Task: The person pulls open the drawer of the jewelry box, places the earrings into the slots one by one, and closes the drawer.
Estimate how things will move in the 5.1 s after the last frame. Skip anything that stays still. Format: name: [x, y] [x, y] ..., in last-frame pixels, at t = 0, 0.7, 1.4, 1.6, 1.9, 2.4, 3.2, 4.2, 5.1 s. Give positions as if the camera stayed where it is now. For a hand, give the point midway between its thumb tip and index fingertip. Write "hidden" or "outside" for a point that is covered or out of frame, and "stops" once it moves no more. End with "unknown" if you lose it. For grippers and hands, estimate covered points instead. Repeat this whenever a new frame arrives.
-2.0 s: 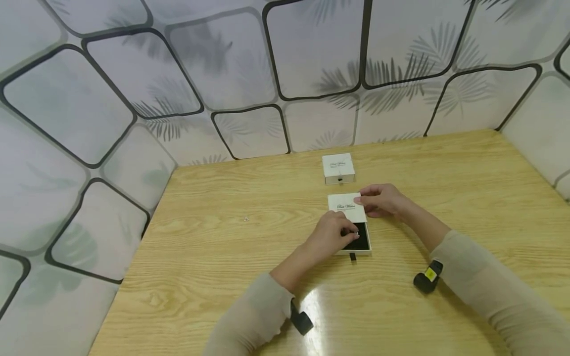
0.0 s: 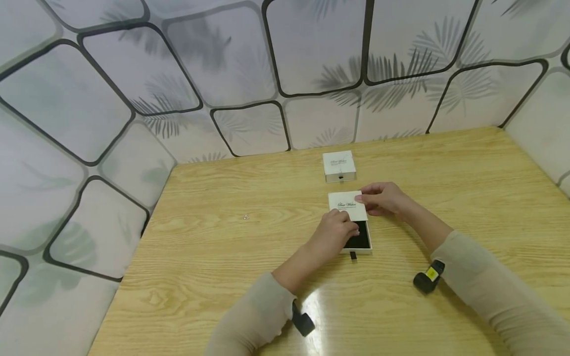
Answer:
left hand: [359, 232] [359, 232] [358, 232] [358, 231] [354, 221] [345, 213] [322, 209] [288, 208] [258, 204]

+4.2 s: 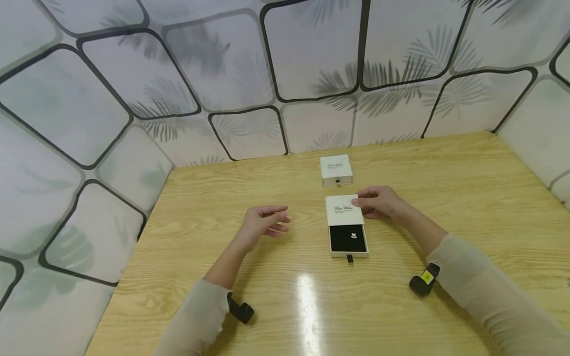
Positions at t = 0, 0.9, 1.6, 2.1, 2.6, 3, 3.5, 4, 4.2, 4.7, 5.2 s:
small silver earring: [243, 220] [243, 220] [243, 220] [244, 221] [246, 226] [245, 227] [247, 218] [247, 218] [249, 218] [253, 217] [260, 218]
left hand: [286, 211] [256, 207] [241, 210] [246, 219] [246, 225] [247, 222] [247, 217] [247, 217] [248, 218] [252, 217] [259, 216]

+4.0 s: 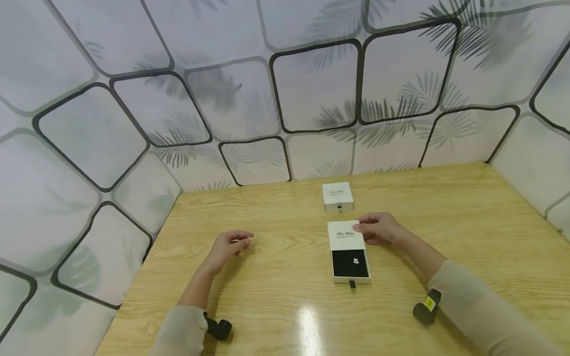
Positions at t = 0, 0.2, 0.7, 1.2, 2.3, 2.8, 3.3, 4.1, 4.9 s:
small silver earring: [252, 238] [254, 238] [258, 237] [265, 238] [288, 237] [300, 238] [312, 240] [327, 246] [340, 255]
left hand: [251, 238] [252, 239] [256, 238] [263, 236] [287, 236] [298, 237] [311, 239] [326, 246] [339, 255]

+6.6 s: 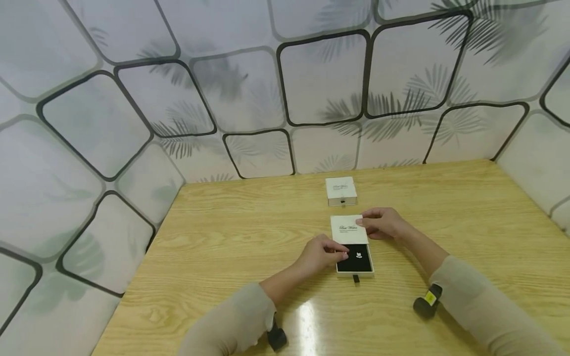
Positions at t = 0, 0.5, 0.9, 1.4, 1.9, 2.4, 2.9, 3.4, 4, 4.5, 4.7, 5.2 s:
left hand: [347, 254] [346, 254] [344, 253] [346, 254] [344, 254] [345, 255] [344, 255] [345, 253] [337, 245] [345, 264] [349, 272] [356, 286]

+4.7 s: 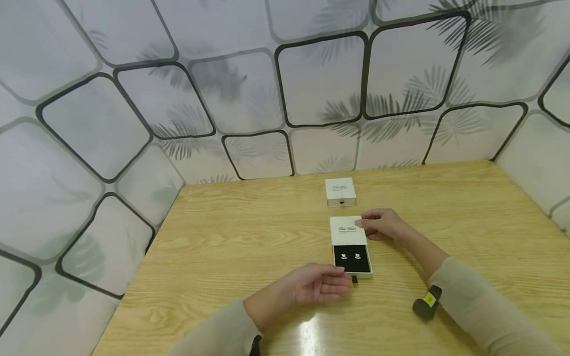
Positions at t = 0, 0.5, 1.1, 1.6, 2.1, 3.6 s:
white jewelry box drawer with black lining: [353, 260] [353, 260] [353, 259] [352, 254] [351, 250] [350, 246]
left hand: [348, 273] [355, 287] [361, 281] [361, 271] [361, 266] [358, 249]

